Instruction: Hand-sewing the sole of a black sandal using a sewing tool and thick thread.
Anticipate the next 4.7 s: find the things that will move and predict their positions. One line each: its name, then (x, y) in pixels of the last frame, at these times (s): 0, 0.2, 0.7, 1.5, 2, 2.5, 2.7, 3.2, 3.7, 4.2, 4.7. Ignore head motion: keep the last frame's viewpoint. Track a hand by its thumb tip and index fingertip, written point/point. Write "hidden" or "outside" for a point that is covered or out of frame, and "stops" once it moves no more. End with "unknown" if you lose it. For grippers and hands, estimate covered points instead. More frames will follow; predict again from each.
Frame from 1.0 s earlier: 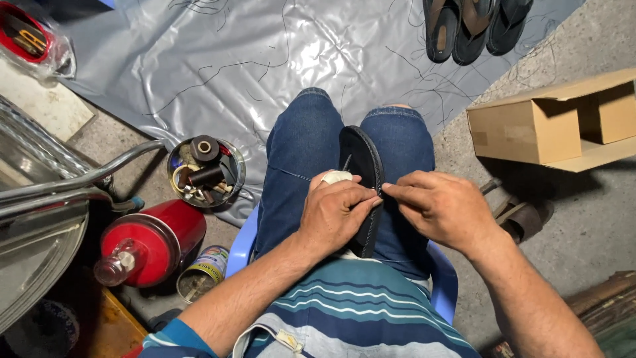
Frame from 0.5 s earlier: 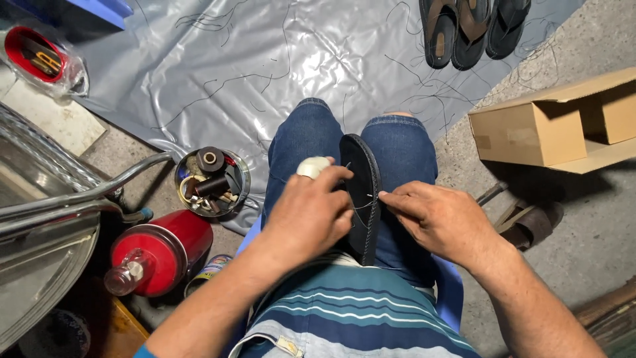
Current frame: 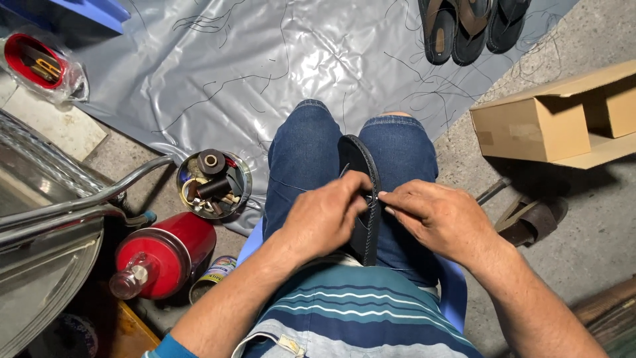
sewing awl: (389, 199) (392, 200) (426, 205) (401, 206) (408, 200) (411, 213) hidden hidden hidden hidden (376, 203)
thick sewing thread: (293, 187) (304, 189) (330, 194) (372, 202) (363, 200) (325, 184) (312, 179) (286, 174) (289, 183) (290, 183) (361, 205)
left hand: (360, 203)/(369, 184) (365, 200)/(383, 184) (359, 218)/(376, 173) (359, 222)/(356, 208) (369, 221)/(365, 187) (366, 220)/(374, 204) (223, 144)/(225, 149) (368, 212)/(367, 196) (370, 207)/(369, 202) (371, 208)/(370, 202) (351, 205)/(352, 202)
right hand: (390, 208)/(381, 199) (426, 224)/(401, 200) (405, 209)/(399, 207) (396, 199)/(389, 179) (391, 199)/(384, 196) (392, 210)/(385, 204) (422, 208)/(400, 185) (402, 205)/(384, 197) (405, 207)/(384, 200) (399, 208)/(382, 198) (392, 208)/(380, 199)

